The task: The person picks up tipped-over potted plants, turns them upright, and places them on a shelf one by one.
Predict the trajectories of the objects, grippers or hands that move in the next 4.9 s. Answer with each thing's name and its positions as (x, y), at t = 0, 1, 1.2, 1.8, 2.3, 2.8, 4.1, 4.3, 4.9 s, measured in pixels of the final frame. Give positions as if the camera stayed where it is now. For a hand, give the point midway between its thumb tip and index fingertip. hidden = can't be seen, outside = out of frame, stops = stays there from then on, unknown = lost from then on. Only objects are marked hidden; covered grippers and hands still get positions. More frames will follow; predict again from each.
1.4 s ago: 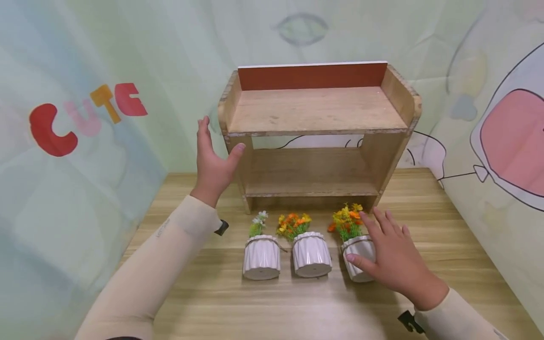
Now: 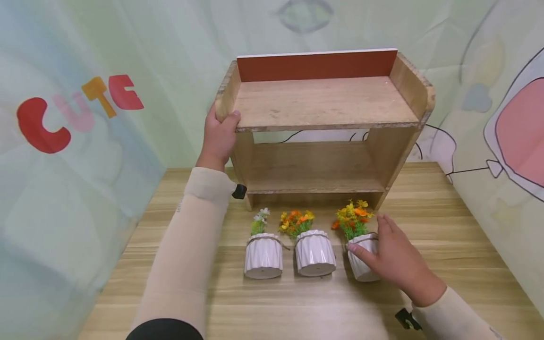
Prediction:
right hand: (353, 230) (353, 237) (352, 240) (350, 246) (351, 244) stops

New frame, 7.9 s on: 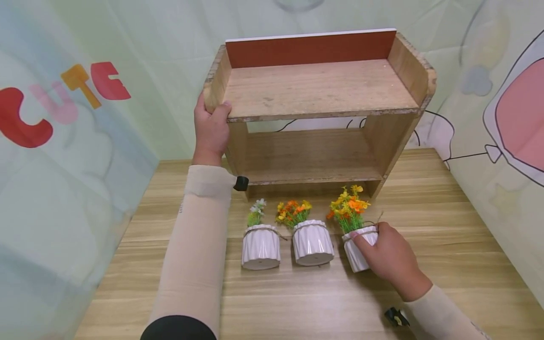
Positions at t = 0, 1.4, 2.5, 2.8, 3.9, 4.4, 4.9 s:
white ribbed pot with yellow and orange flowers: (358, 230) (359, 231) (364, 229) (364, 227) (367, 224) stops
right hand: (352, 232) (353, 233) (357, 232) (356, 230) (361, 224) stops

